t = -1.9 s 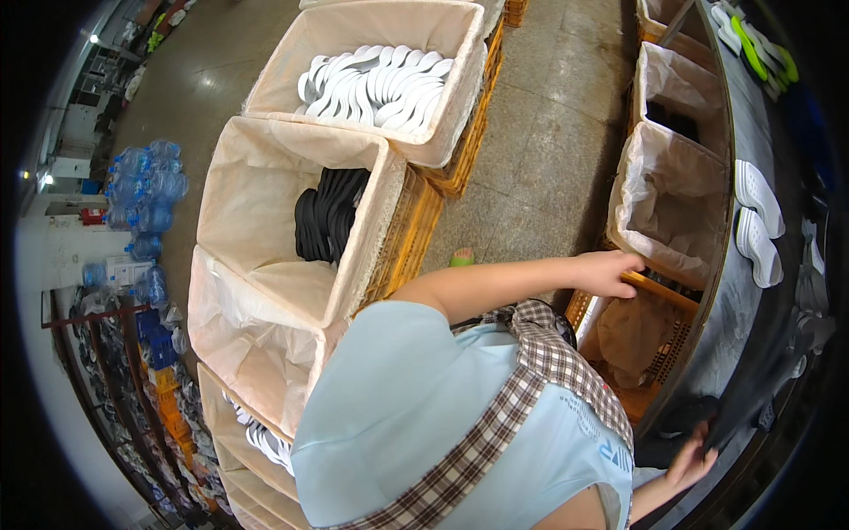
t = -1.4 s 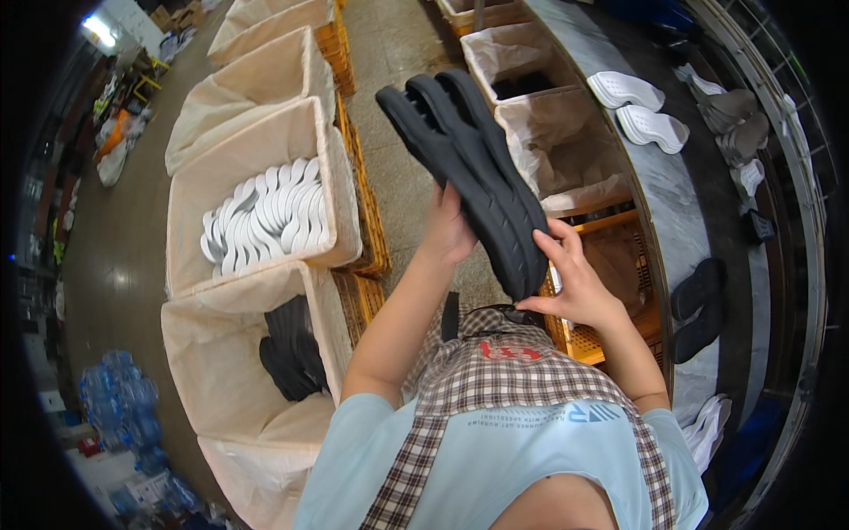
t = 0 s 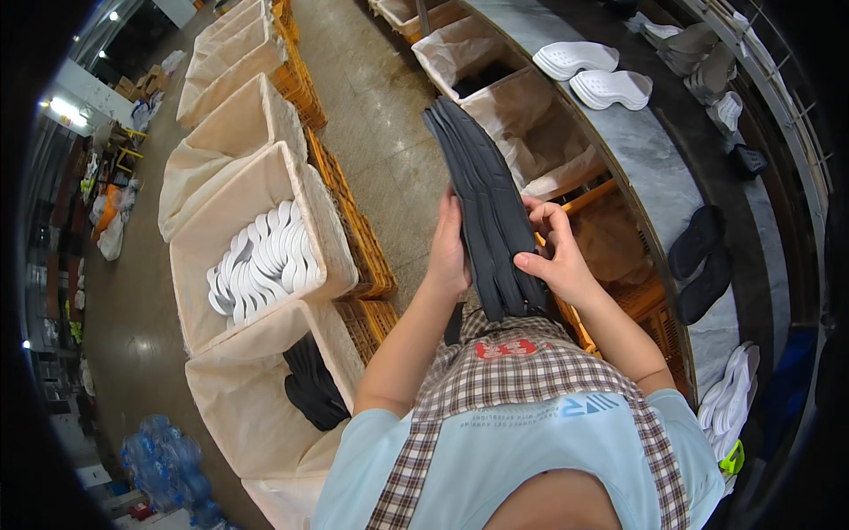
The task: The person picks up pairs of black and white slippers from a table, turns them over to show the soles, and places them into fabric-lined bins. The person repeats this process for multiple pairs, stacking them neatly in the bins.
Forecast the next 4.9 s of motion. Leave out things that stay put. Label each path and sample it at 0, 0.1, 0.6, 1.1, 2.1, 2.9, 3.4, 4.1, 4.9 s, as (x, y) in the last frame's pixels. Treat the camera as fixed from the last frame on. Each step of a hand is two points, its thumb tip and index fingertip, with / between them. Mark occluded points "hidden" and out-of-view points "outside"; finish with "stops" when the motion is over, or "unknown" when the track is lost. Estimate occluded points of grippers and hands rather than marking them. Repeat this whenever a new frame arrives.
stack of black soles: (487, 212) (479, 211) (465, 224) (468, 220) (576, 226) (723, 281) stops
stack of black soles: (747, 160) (747, 160) (747, 160) (747, 160) (747, 160) (747, 160) (747, 160) (746, 166) (402, 196)
left hand: (475, 206)/(481, 179) (460, 207)/(486, 192) (439, 209)/(471, 196) (400, 214)/(431, 186) (556, 234)/(529, 178) (551, 236)/(548, 222) (556, 227)/(549, 218) (561, 227)/(556, 219) (404, 201)/(409, 175)
right hand: (526, 249)/(528, 209) (553, 230)/(534, 196) (521, 246)/(519, 194) (599, 218)/(532, 204) (572, 256)/(605, 211) (732, 281)/(720, 290) (749, 170)/(747, 180) (758, 197)/(751, 194) (485, 222)/(482, 179)

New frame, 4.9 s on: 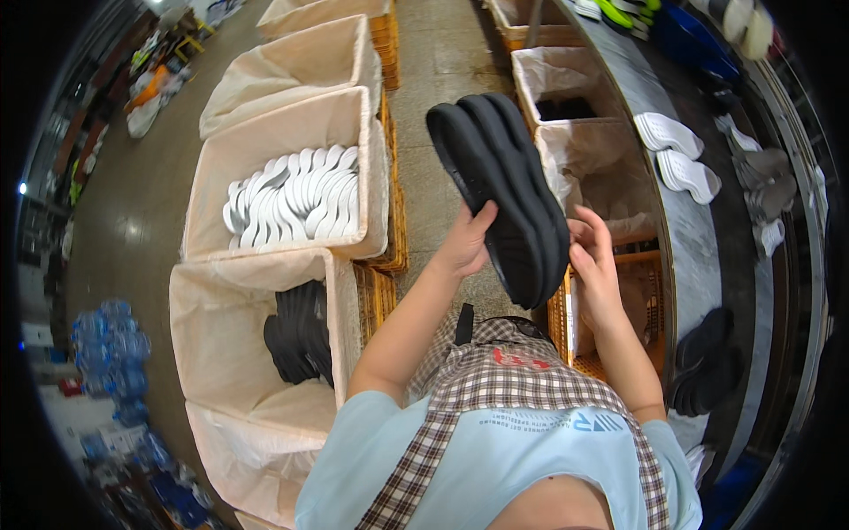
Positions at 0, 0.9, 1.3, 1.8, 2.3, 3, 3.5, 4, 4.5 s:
stack of black soles: (504, 196) (540, 224) (562, 227) (537, 237) (554, 237) (557, 254) (722, 316) (711, 342) (708, 346)
left hand: (494, 200)/(501, 176) (521, 209)/(542, 202) (492, 204)/(540, 205) (525, 213)/(549, 214) (504, 205)/(531, 194) (555, 229)/(573, 241) (577, 231)/(566, 210) (479, 225)/(482, 220) (477, 214)/(478, 209)
right hand: (565, 252)/(570, 211) (566, 261)/(573, 228) (650, 236)/(618, 212) (581, 267)/(581, 227) (638, 264)/(593, 235) (562, 284)/(592, 242) (721, 325)/(725, 312) (720, 345)/(719, 350) (745, 278)/(747, 277)

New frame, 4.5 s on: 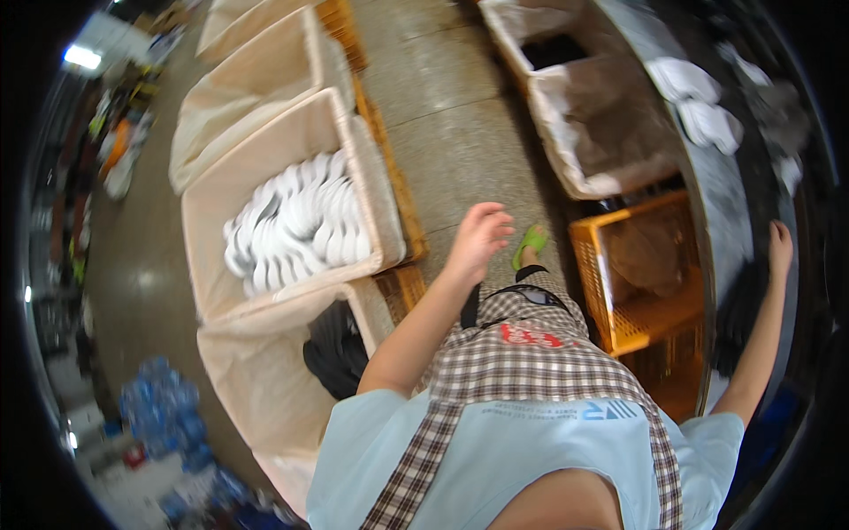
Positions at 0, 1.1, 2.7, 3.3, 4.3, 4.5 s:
stack of white soles with grey tread: (785, 132) (782, 142) (753, 120) (597, 30) (538, 66) (534, 47)
left hand: (500, 214)/(498, 205) (547, 128)/(547, 130) (719, 165)/(721, 155) (565, 6)/(577, 14) (503, 57)/(521, 67) (492, 40)/(515, 46)
right hand: (773, 224)/(774, 221) (780, 158)/(776, 160) (730, 229)/(715, 201) (653, 74)/(611, 62) (583, 76)/(543, 94) (584, 56)/(572, 83)

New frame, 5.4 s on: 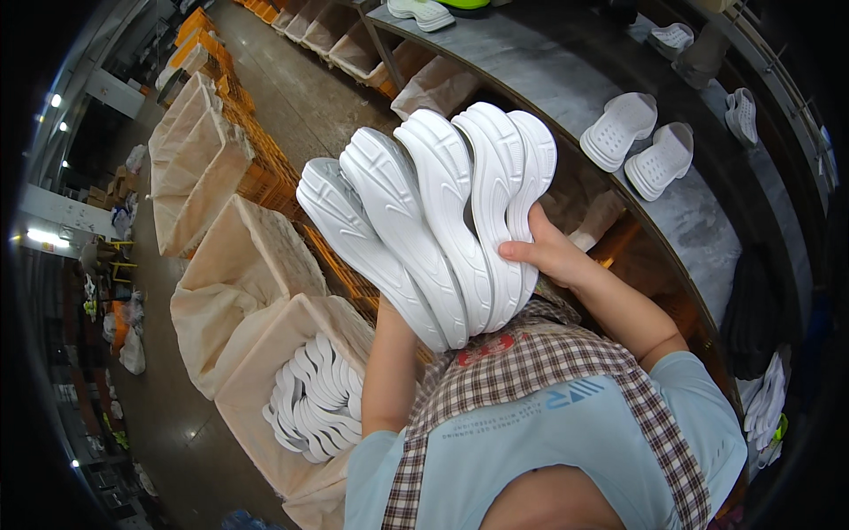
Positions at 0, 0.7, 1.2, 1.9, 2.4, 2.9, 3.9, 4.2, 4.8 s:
stack of white soles with grey tread: (435, 219) (454, 225) (450, 244) (451, 242) (424, 246) (413, 245) (419, 265) (456, 263) (447, 257)
left hand: (398, 225)/(420, 208) (392, 239)/(411, 216) (394, 260)/(411, 234) (372, 258)/(383, 229) (366, 261)/(374, 229) (365, 268)/(377, 230) (361, 266)/(384, 220) (385, 247)/(392, 226) (348, 273)/(396, 230)
right hand: (499, 246)/(506, 189) (508, 235)/(498, 169) (512, 204)/(480, 184) (508, 185)/(483, 187) (507, 255)/(483, 204) (541, 185)/(473, 164) (524, 241)/(481, 209) (528, 246)/(483, 222) (555, 232)/(511, 218)

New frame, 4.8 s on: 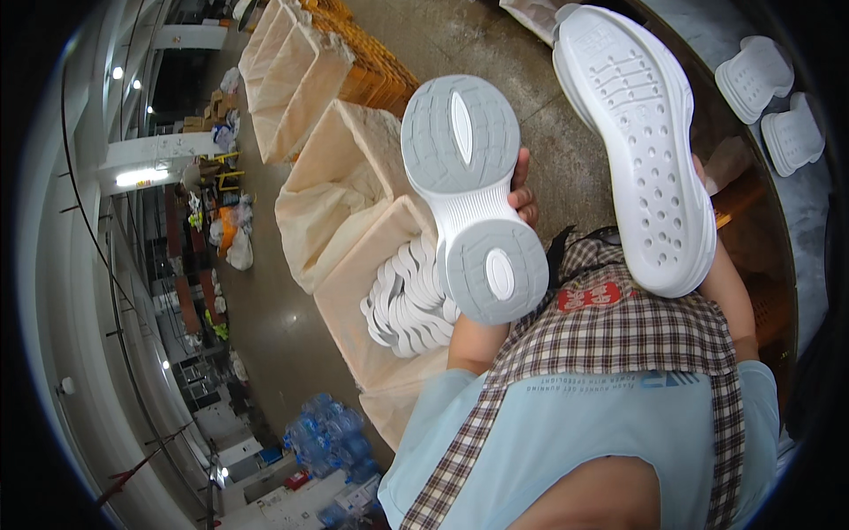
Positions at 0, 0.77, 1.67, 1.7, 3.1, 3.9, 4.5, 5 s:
stack of white soles with grey tread: (557, 179) (553, 169) (568, 173) (567, 172) (611, 234) (402, 291) (437, 259) (430, 266)
left hand: (444, 186)/(501, 142) (473, 161)/(513, 153) (507, 156)/(527, 135) (507, 157)/(527, 135) (525, 297)/(521, 237) (417, 330)/(392, 333) (438, 279)/(424, 290) (415, 279)/(414, 287)

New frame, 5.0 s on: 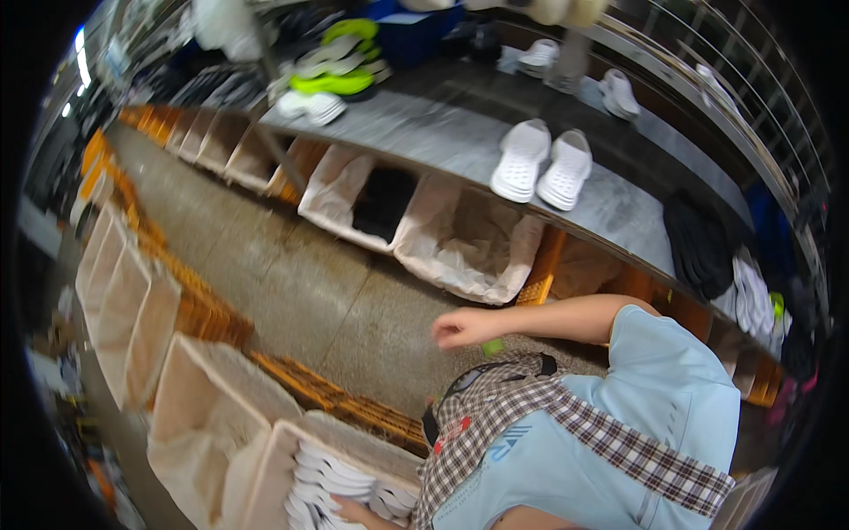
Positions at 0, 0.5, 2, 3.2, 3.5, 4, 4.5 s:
stack of white soles with grey tread: (569, 64) (569, 64) (652, 191) (538, 217) (450, 299) (433, 328) (432, 321)
left hand: (327, 495)/(329, 504) (337, 378)/(310, 373) (607, 258)/(607, 217) (484, 226)/(493, 217) (391, 281)/(423, 271) (378, 311)/(411, 300) (377, 304)/(412, 294)
right hand: (442, 345)/(437, 337) (572, 105)/(580, 104) (642, 268)/(637, 260) (576, 212)/(535, 222) (492, 256)/(456, 299) (468, 284)/(446, 327) (467, 277)/(444, 322)

